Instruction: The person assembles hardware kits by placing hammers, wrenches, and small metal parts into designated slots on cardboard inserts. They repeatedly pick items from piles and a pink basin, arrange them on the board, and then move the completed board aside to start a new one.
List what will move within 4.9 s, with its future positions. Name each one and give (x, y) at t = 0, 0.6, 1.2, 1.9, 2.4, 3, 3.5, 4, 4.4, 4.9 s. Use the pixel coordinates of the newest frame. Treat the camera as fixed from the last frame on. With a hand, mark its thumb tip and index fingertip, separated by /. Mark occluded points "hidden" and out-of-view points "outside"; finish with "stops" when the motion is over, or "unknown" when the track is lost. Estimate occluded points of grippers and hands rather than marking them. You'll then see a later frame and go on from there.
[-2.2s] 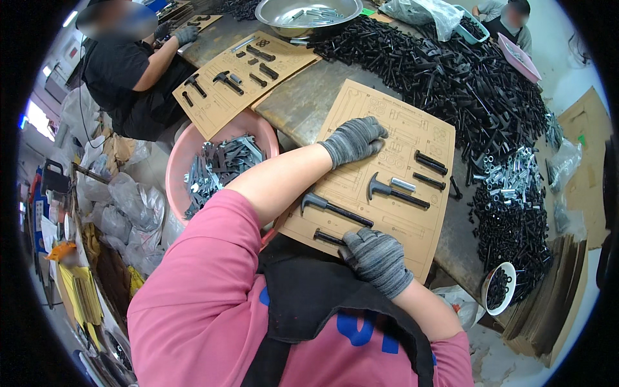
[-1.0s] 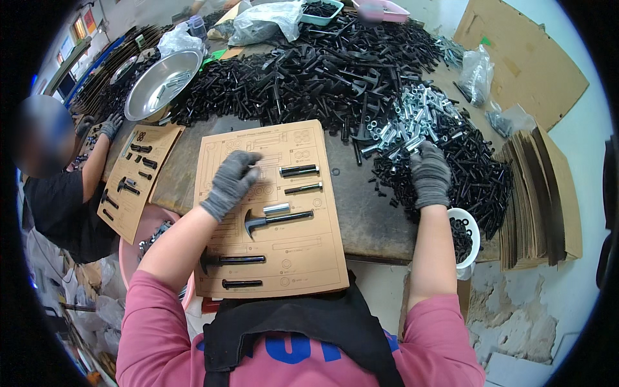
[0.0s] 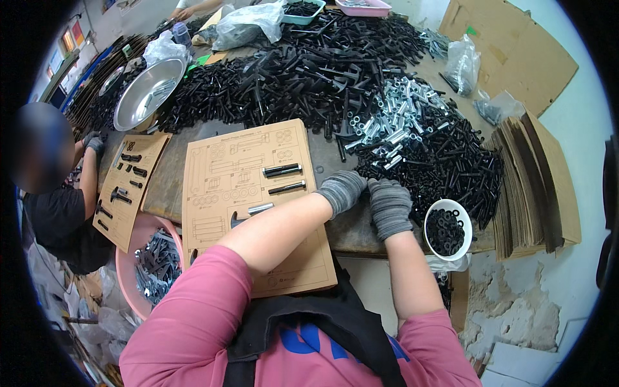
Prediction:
left hand: (352, 191)/(358, 186) (278, 166)/(282, 161) (239, 176)/(242, 167) (217, 177)/(218, 163) (249, 186)/(248, 176) (253, 183)/(252, 172) (288, 177)/(289, 162) (363, 203)/(366, 200) (354, 199)/(358, 197) (248, 167)/(251, 160)
right hand: (376, 191)/(376, 183) (381, 181)/(376, 176) (268, 170)/(266, 169) (237, 184)/(243, 180) (262, 172)/(264, 168) (283, 157)/(283, 147) (389, 216)/(397, 207) (376, 214)/(379, 210) (376, 214)/(378, 210) (374, 201)/(374, 197)

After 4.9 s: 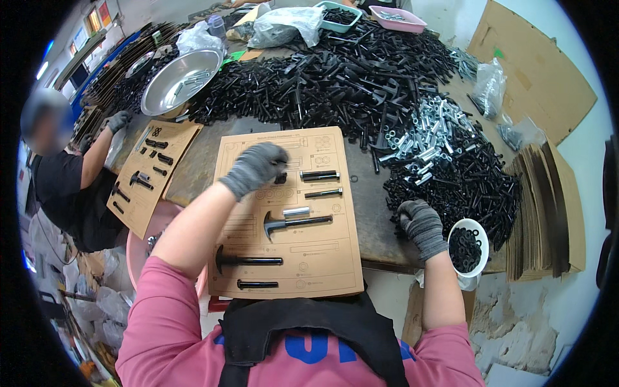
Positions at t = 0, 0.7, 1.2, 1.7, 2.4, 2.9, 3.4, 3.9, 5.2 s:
left hand: (284, 168)/(287, 162) (242, 186)/(243, 178) (245, 185)/(245, 175) (254, 188)/(253, 178) (255, 189)/(255, 178) (232, 151)/(227, 139) (223, 117)/(207, 106) (218, 117)/(213, 110) (229, 125)/(232, 120)
right hand: (401, 214)/(401, 210) (361, 197)/(361, 191) (261, 179)/(260, 177) (269, 175)/(265, 173) (288, 155)/(290, 152) (296, 163)/(297, 161) stops

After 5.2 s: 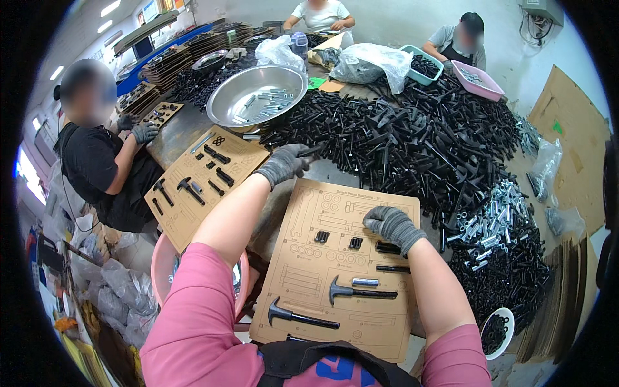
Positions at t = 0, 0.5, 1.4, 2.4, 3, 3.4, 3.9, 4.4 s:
pair of black bolts: (309, 151) (345, 195) (324, 201) (335, 221) stops
pair of black bolts: hidden (351, 209) (363, 222) (361, 226) (367, 226) stops
left hand: (306, 164)/(309, 159) (345, 205)/(347, 201) (321, 196)/(323, 191) (319, 216)/(330, 203) (210, 275)/(210, 263) (236, 270)/(223, 258) (239, 272)/(242, 277) (247, 279)/(250, 272)
right hand: (364, 224)/(365, 219) (363, 205)/(362, 196) (375, 223)/(376, 213) (370, 225)/(369, 211) (407, 240)/(402, 231) (405, 255)/(402, 244) (402, 261)/(401, 250) (309, 306)/(304, 277)

